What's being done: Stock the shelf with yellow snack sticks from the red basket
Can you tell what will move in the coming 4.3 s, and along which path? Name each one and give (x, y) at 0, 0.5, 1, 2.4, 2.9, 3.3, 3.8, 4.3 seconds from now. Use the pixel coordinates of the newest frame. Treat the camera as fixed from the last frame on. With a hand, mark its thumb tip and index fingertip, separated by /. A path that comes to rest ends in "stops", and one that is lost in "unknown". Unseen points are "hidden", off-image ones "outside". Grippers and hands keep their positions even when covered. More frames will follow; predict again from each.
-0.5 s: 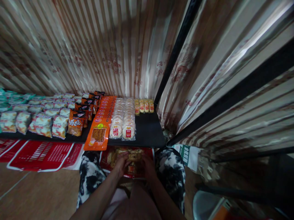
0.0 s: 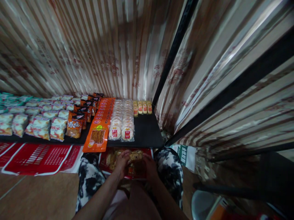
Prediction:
yellow snack stick packet: (136, 156) (136, 155) (137, 157) (139, 151) (141, 148) (142, 144) (145, 140) (147, 136)
left hand: (130, 157)/(129, 152) (131, 155)/(128, 151) (131, 156)/(130, 153) (134, 151)/(132, 144) (139, 151)/(136, 146) (141, 150)/(138, 144) (145, 146)/(143, 142) unknown

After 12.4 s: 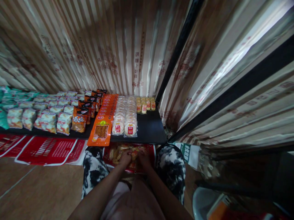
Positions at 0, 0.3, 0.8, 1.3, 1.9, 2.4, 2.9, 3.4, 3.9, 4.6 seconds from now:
yellow snack stick packet: (135, 155) (136, 154) (138, 154) (141, 155) (142, 155) (145, 154) (148, 148) (149, 138) (150, 132) (152, 127)
left hand: (130, 155)/(133, 153) (132, 155)/(135, 151) (132, 153)/(136, 149) (134, 150)/(136, 144) (137, 148)/(141, 146) (139, 145)/(144, 145) (142, 141)/(143, 138) (144, 140)/(146, 138) (147, 137)/(147, 133) (149, 131)/(149, 128)
right hand: (138, 152)/(138, 150) (140, 152)/(141, 149) (141, 154)/(142, 149) (143, 157)/(144, 156) (142, 159)/(143, 159) (142, 157)/(144, 150) (145, 151)/(147, 146) (148, 142)/(151, 137) (150, 135)/(152, 131) (151, 133)/(154, 126)

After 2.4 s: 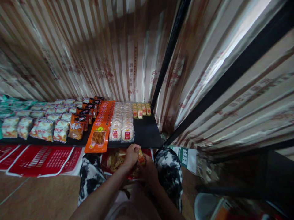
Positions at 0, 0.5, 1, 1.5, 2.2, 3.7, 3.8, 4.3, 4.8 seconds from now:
yellow snack stick packet: (142, 158) (144, 153) (145, 143) (146, 137) (147, 133) (147, 120) (147, 120) (146, 116) (146, 115)
left hand: (136, 150)/(140, 149) (139, 145)/(140, 142) (140, 144)/(142, 142) (143, 141)/(143, 137) (145, 136)/(145, 132) (148, 124)/(151, 122) (148, 123)/(150, 122) (146, 120)/(144, 118) (146, 120)/(144, 119)
right hand: (139, 162)/(141, 155) (142, 155)/(144, 150) (144, 146)/(147, 142) (146, 139)/(148, 135) (147, 137)/(150, 131) (148, 124)/(149, 119) (148, 123)/(149, 119) (148, 120)/(150, 115) (148, 119)/(149, 113)

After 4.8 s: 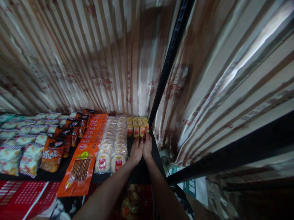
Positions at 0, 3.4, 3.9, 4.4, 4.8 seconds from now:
left hand: (142, 142)/(140, 138) (116, 194)/(116, 191) (114, 198)/(114, 199) (116, 196)/(116, 197) (118, 198)/(116, 197)

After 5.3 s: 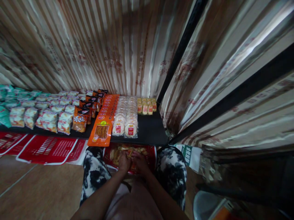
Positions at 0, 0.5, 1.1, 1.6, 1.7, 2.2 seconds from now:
yellow snack stick packet: (130, 154) (133, 156) (136, 153) (140, 152) (141, 152) (144, 149)
left hand: (128, 158)/(129, 155) (129, 158)/(130, 157) (130, 155)/(133, 156) (134, 153)/(135, 153) (134, 153)/(136, 153) (138, 151)/(139, 153)
right hand: (133, 158)/(132, 153) (138, 155)/(137, 150) (140, 156)/(137, 149) (144, 153)/(142, 147) (145, 152)/(143, 146) (147, 146)/(146, 145)

